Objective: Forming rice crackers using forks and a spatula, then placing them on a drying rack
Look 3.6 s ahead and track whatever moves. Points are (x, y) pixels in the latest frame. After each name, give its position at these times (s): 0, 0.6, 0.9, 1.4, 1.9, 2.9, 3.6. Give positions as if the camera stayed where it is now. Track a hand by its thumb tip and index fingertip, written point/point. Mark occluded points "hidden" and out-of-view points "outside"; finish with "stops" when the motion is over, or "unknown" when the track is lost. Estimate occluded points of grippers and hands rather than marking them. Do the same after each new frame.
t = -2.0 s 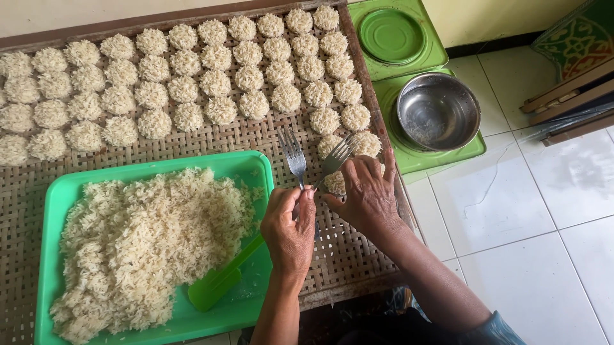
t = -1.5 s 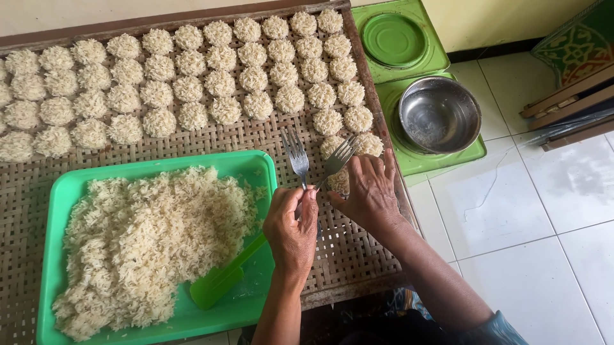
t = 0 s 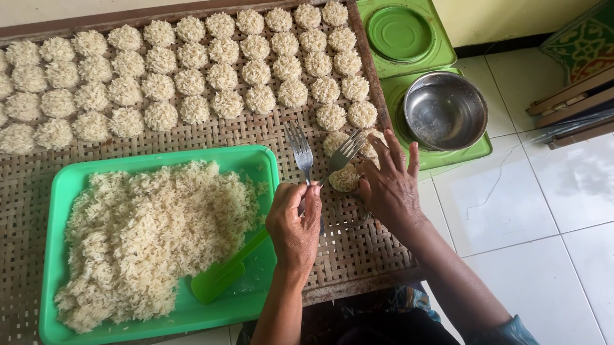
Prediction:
pair of metal forks: (319, 164) (318, 164) (318, 164) (329, 168) (365, 174) (423, 91) (448, 106)
left hand: (314, 186)/(315, 185) (313, 186)/(314, 186) (313, 187)/(314, 185) (326, 191)/(326, 188) (357, 200)/(358, 196) (420, 97)/(409, 104) (437, 104)/(424, 108)
right hand: (364, 182)/(365, 172) (359, 173)/(360, 172) (392, 184)/(398, 179) (379, 223)/(397, 200) (409, 178)/(410, 164) (433, 105)/(433, 107) (455, 100)/(449, 99)

